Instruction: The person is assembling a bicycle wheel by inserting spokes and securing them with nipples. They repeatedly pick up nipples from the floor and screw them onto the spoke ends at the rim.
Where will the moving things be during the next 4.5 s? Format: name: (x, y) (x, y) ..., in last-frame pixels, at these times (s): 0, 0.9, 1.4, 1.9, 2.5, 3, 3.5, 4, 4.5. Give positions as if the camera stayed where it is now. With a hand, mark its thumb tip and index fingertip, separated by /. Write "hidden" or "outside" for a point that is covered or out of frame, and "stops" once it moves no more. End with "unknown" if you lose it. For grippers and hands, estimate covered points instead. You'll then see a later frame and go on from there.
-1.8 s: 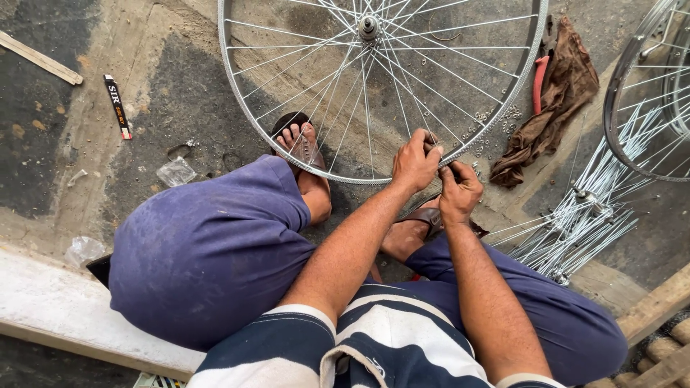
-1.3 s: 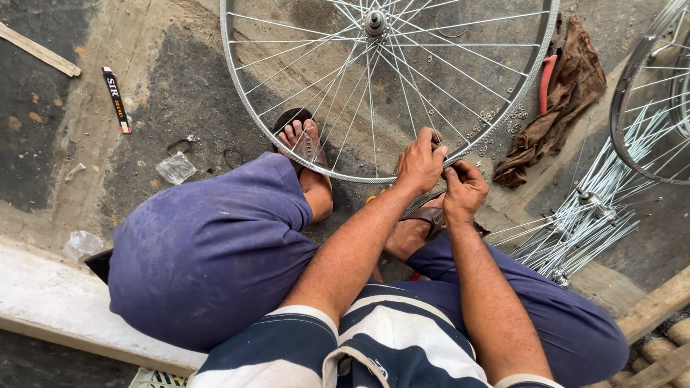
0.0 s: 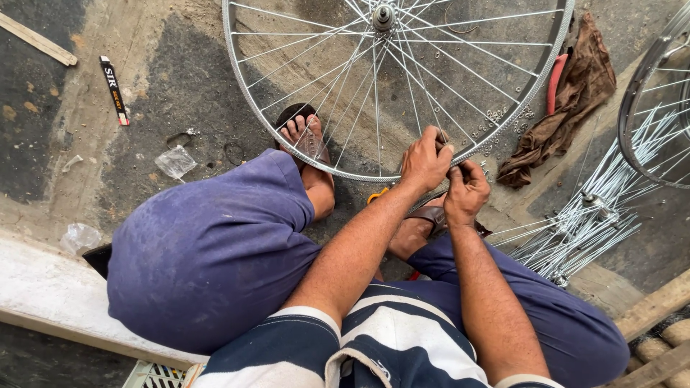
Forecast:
silver spoked bicycle wheel: (388, 22) (386, 18) (386, 21) (386, 23) (380, 21) (387, 11) (398, 6) (398, 14) (395, 14)
left hand: (447, 147)/(441, 141) (447, 133)/(437, 135) (443, 129)/(430, 129) (441, 128)/(429, 131) (439, 127)/(429, 130) (444, 124)/(434, 130) (406, 100)/(395, 72) (386, 69)/(378, 70) (402, 56)/(392, 58)
right hand: (454, 168)/(458, 160) (449, 163)/(451, 161) (444, 162)/(448, 157) (439, 161)/(446, 156) (440, 161)/(445, 154) (444, 159)/(447, 153) stops

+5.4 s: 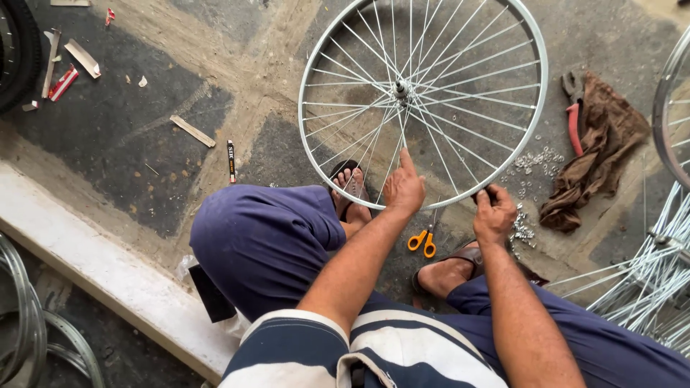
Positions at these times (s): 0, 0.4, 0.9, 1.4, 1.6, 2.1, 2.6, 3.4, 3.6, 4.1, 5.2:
silver spoked bicycle wheel: (412, 93) (413, 90) (408, 91) (407, 88) (409, 88) (411, 90) (409, 90) (411, 93) (417, 101) (392, 92) (391, 80)
left hand: (419, 177)/(401, 153) (433, 192)/(424, 187) (438, 186)/(428, 186) (442, 186)/(432, 186) (432, 177)/(423, 175) (414, 195)/(407, 186) (420, 194)/(411, 187) (432, 182)/(417, 171) (441, 180)/(439, 152) (456, 174)/(475, 119) (442, 177)/(460, 125)
right hand: (482, 190)/(484, 184) (480, 190)/(483, 184) (481, 187)/(487, 178) (484, 183)/(489, 175) (490, 179)/(491, 174) (495, 178)/(495, 173) (496, 178)/(497, 173) (499, 177)/(499, 171) (500, 181)/(501, 174) (464, 175)/(470, 166) (535, 194)/(538, 187)

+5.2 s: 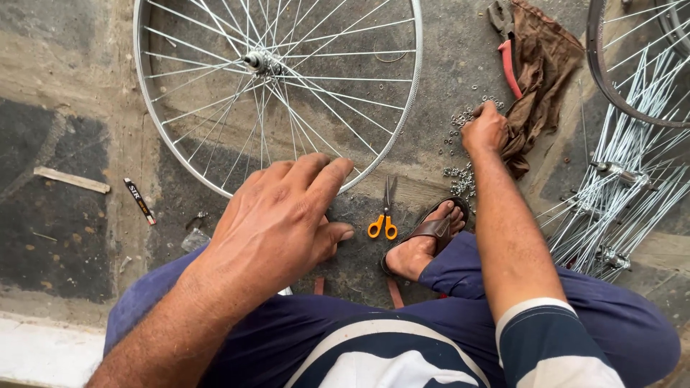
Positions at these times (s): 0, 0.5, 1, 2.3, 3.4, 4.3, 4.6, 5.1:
left hand: (346, 236)/(348, 157) (342, 235)/(344, 157) (349, 225)/(347, 147) (345, 220)/(344, 145) (334, 226)/(322, 164) (322, 223)/(303, 158) (329, 222)/(306, 155) (330, 215)/(308, 148)
right hand: (477, 122)/(478, 113) (478, 121)/(478, 116) (480, 123)/(482, 116) (481, 125)/(485, 117) (470, 131)/(471, 129) (390, 161)/(392, 156) (375, 158)/(381, 150) (372, 154)/(387, 139)

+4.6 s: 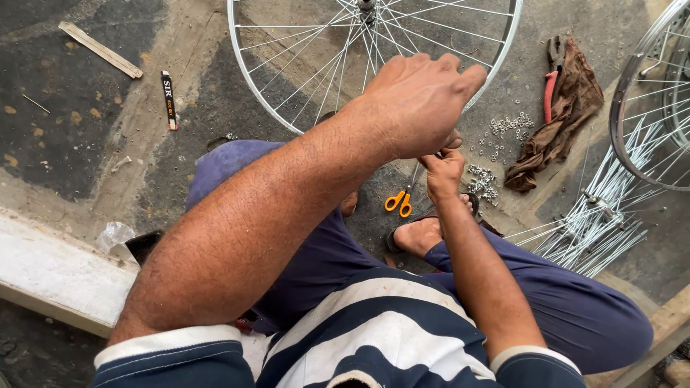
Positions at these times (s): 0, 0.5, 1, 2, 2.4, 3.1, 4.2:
right hand: (421, 147)/(427, 143) (424, 141)/(439, 133) (427, 139)/(446, 137) (418, 144)/(425, 147) (417, 145)/(423, 149) (432, 139)/(448, 134) (436, 132)/(446, 133)

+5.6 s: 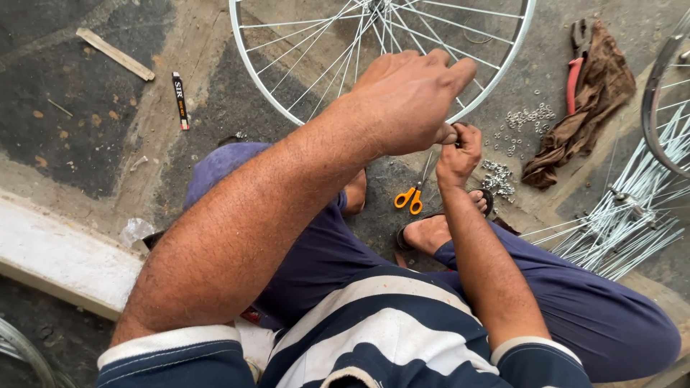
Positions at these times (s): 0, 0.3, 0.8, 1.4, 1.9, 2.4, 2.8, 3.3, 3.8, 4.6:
left hand: (447, 138)/(458, 74) (450, 139)/(457, 74) (455, 138)/(465, 76) (459, 139)/(470, 74) (455, 143)/(463, 82) (452, 144)/(460, 80) (445, 124)/(438, 61) (451, 124)/(442, 67) (449, 129)/(441, 71) (446, 130)/(437, 74)

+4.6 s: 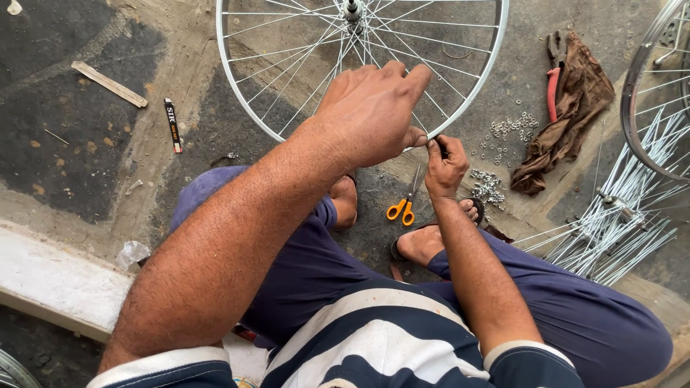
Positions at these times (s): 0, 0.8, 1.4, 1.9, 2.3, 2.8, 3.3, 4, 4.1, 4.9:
silver spoked bicycle wheel: (358, 16) (357, 18) (352, 17) (349, 18) (347, 19) (349, 20) (379, 16) (413, 16) (418, 11) outside
left hand: (423, 145)/(411, 91) (424, 145)/(412, 89) (421, 144)/(410, 91) (418, 146)/(407, 93) (419, 146)/(408, 91) (421, 145)/(411, 90) (427, 145)/(428, 83) (435, 148)/(432, 87) (436, 147)/(433, 87) (442, 142)/(446, 84)
right hand: (430, 140)/(435, 139) (428, 143)/(432, 143) (429, 144)/(434, 140) (427, 143)/(432, 139) (426, 141)/(431, 141) (425, 143)/(430, 140) (425, 147)/(429, 143) (420, 149)/(422, 147) (421, 149)/(424, 146) (511, 148)/(515, 146)

